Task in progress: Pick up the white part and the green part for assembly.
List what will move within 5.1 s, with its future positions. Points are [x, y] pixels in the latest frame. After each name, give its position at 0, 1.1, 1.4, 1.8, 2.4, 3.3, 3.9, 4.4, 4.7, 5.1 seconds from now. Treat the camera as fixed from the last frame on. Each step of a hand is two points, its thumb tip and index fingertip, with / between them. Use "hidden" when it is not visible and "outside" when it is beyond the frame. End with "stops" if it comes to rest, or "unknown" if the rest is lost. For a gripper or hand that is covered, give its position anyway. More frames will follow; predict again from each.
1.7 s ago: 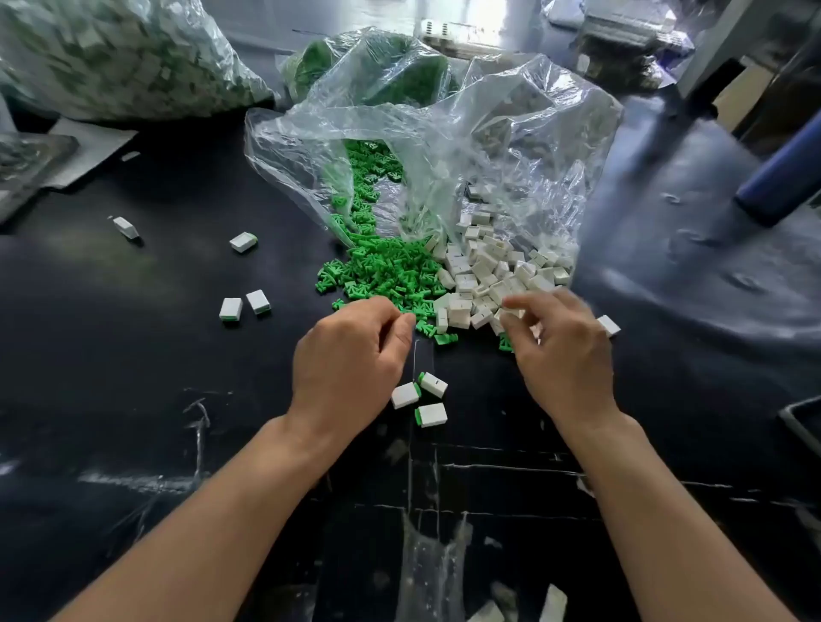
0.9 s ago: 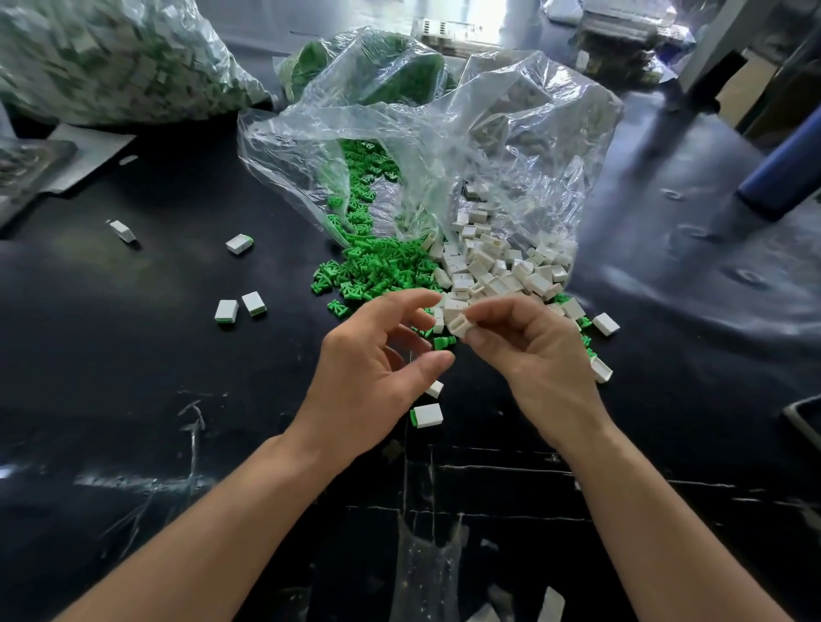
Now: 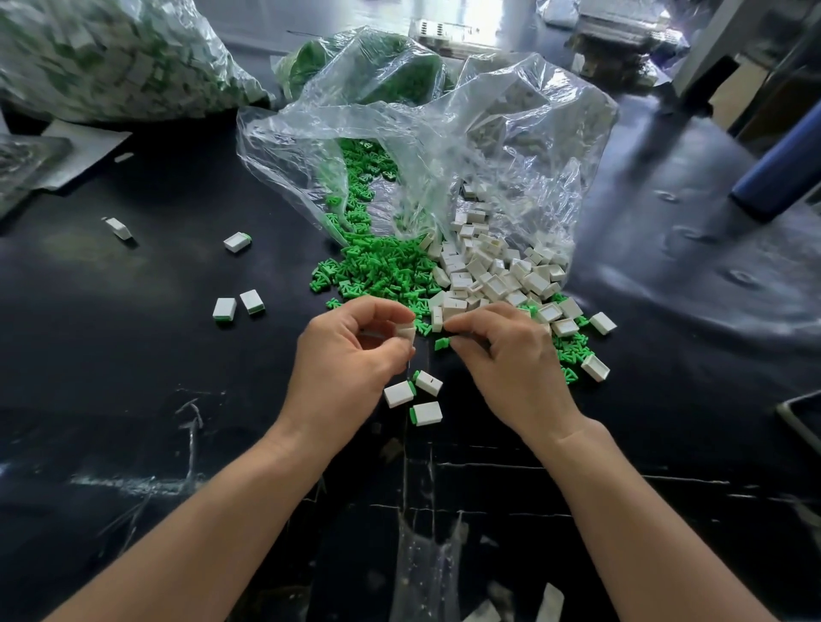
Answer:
white plastic housing: [405, 332] [419, 340] [426, 339] [440, 346] [432, 353] [421, 364] stops
green plastic insert: hidden hidden [461, 323] [450, 330] [438, 353] [418, 328] [416, 331] stops
left hand: [408, 338]/[418, 323] [427, 352]/[437, 335] [432, 345]/[443, 329] [454, 362]/[453, 347] [453, 367]/[456, 358] [433, 344]/[441, 341] [430, 349]/[445, 347] [431, 349]/[448, 346] [428, 348]/[450, 345] [425, 340]/[448, 336]
right hand: [451, 336]/[442, 320] [443, 303]/[436, 304] [462, 323]/[445, 313] [446, 329]/[439, 319] [439, 341]/[424, 337] [426, 357]/[406, 307] [400, 379]/[408, 308] [395, 375]/[406, 314] [397, 370]/[410, 315] [398, 358]/[411, 308]

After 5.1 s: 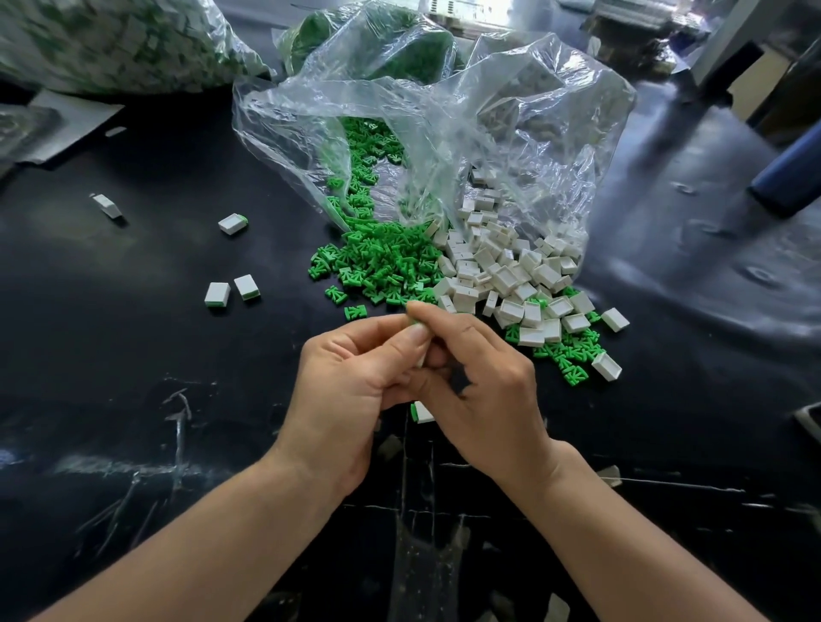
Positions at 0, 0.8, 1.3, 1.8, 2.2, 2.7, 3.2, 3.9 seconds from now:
white plastic housing: [422, 355] [429, 343] [439, 345] [436, 349] [430, 350] [432, 338] [434, 326] hidden
green plastic insert: [423, 328] [426, 329] [437, 336] [435, 341] [429, 342] [434, 342] [435, 338] [439, 333]
left hand: [431, 334]/[456, 330] [425, 342]/[452, 331] [433, 352]/[456, 331] [428, 357]/[452, 339] [425, 358]/[452, 339] [440, 345]/[455, 316] [444, 338]/[451, 309] [446, 335]/[457, 307]
right hand: [400, 351]/[416, 298] [435, 324]/[408, 306] [443, 341]/[419, 328] [439, 342]/[425, 333] [433, 340]/[412, 334] [443, 326]/[405, 356] [447, 320]/[396, 346] [449, 311]/[413, 344]

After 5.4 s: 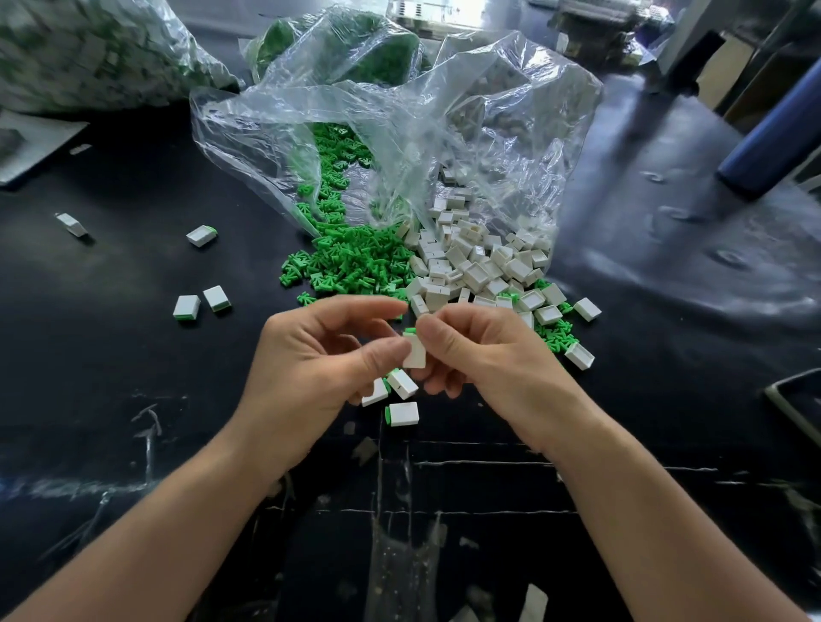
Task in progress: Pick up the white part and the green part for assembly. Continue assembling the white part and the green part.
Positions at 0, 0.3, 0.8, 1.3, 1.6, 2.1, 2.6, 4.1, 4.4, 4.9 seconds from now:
white plastic housing: [414, 351] [424, 381] [445, 420] stops
green plastic insert: [410, 332] [417, 366] [436, 406] stops
white plastic housing: hidden hidden hidden hidden [466, 307] [394, 329] [365, 321] [403, 332] [405, 337] [407, 339]
left hand: [417, 344]/[417, 305] [326, 299]/[333, 292] [347, 330]/[356, 296] [375, 346]/[389, 316] [378, 345]/[393, 320] [415, 341]/[415, 316] [383, 319]/[381, 318] [414, 345]/[420, 325] [420, 353]/[424, 332] [420, 356]/[419, 329]
right hand: [415, 320]/[405, 356] [406, 353]/[416, 374] [416, 344]/[414, 346] [452, 312]/[431, 286] [455, 308]/[444, 293] [390, 340]/[403, 324] [411, 328]/[379, 292] [424, 318]/[426, 296] [427, 312]/[414, 295] [424, 324]/[427, 297]

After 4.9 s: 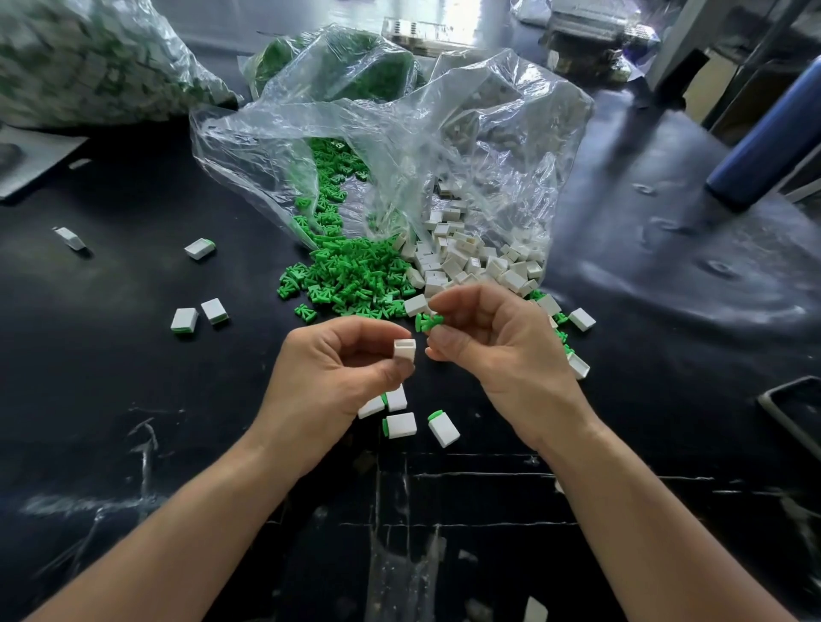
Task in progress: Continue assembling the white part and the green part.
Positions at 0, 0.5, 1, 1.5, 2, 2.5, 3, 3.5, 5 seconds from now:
white plastic housing: [404, 350] [401, 346] [407, 349] [409, 349] [406, 352] [401, 362] [396, 372] hidden [401, 362]
green plastic insert: [428, 322] [432, 325] [431, 323] [418, 333] [410, 339] [402, 340] [394, 338] [389, 340] [395, 348]
left hand: [417, 367]/[416, 341] [419, 364]/[413, 333] [423, 371]/[420, 350] [420, 361]/[421, 348] [419, 361]/[422, 354] [410, 355]/[420, 349] [407, 357]/[418, 357] [403, 354]/[423, 367] [399, 366]/[435, 357]
right hand: [421, 335]/[423, 309] [425, 327]/[406, 304] [424, 324]/[420, 305] [411, 332]/[412, 319] [404, 338]/[395, 321] [389, 376]/[387, 312] [372, 384]/[378, 318] [363, 375]/[381, 321] [384, 362]/[382, 309]

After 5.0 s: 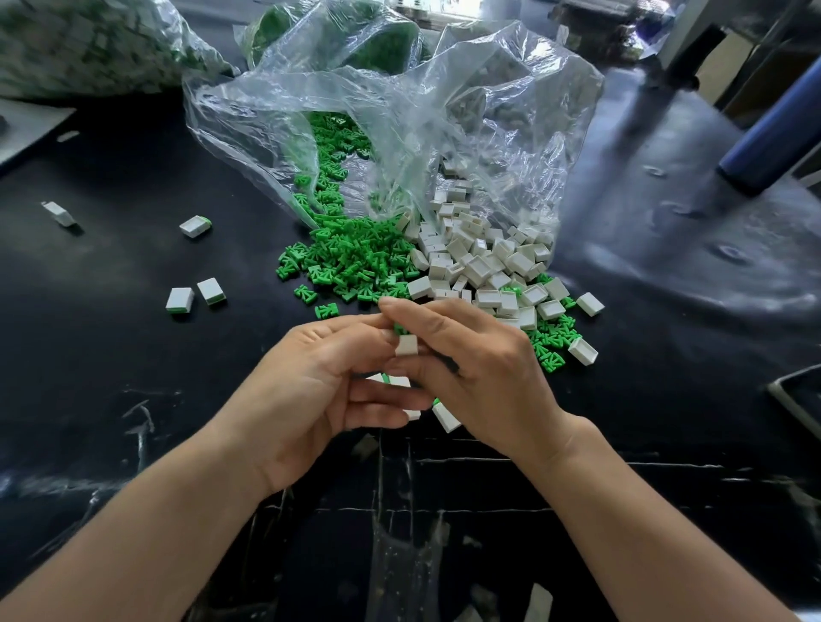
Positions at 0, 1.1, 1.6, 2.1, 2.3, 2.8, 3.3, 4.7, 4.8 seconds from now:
green plastic insert: [400, 330] [411, 345] [411, 345] hidden hidden hidden hidden hidden hidden
left hand: [404, 349]/[442, 340] [413, 358]/[446, 332] [424, 355]/[443, 320] [425, 349]/[437, 310] [432, 356]/[438, 310] [415, 342]/[431, 302] [415, 345]/[431, 307] [415, 346]/[433, 312] [418, 344]/[435, 313]
right hand: [388, 345]/[386, 290] [416, 330]/[370, 338] [416, 336]/[370, 343] [407, 324]/[360, 353] [407, 324]/[360, 346] [404, 316]/[369, 352] [394, 310]/[371, 351] [393, 311]/[368, 333] [397, 309]/[368, 330]

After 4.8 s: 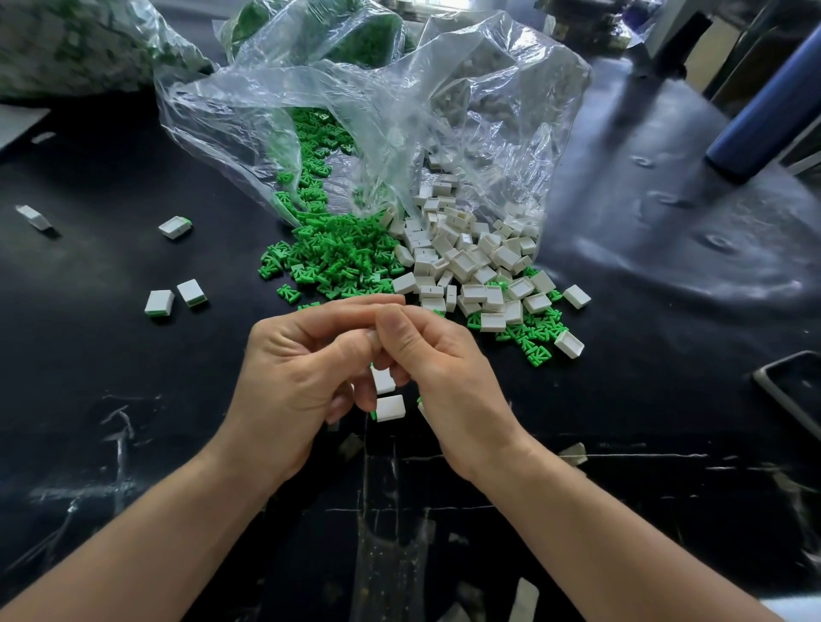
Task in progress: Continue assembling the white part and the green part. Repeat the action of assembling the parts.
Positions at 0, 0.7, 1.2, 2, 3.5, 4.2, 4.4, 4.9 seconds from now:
white plastic housing: hidden hidden hidden [392, 323] [414, 389] [417, 412] stops
green plastic insert: hidden hidden hidden [390, 308] [404, 372] [410, 396] stops
green plastic insert: [309, 305] hidden hidden hidden [317, 326] [316, 324] [327, 329] [354, 343]
left hand: [397, 342]/[414, 310] [390, 333]/[410, 310] [378, 334]/[408, 313] [402, 335]/[411, 288] [314, 321]/[322, 312] [311, 323]/[320, 303] [322, 324]/[331, 314] [350, 333]/[358, 324]
right hand: [375, 307]/[345, 330] [381, 302]/[336, 335] [378, 304]/[343, 356] [396, 294]/[367, 354] [384, 343]/[406, 382] [399, 342]/[410, 365] [433, 309]/[441, 333] [414, 324]/[419, 297]

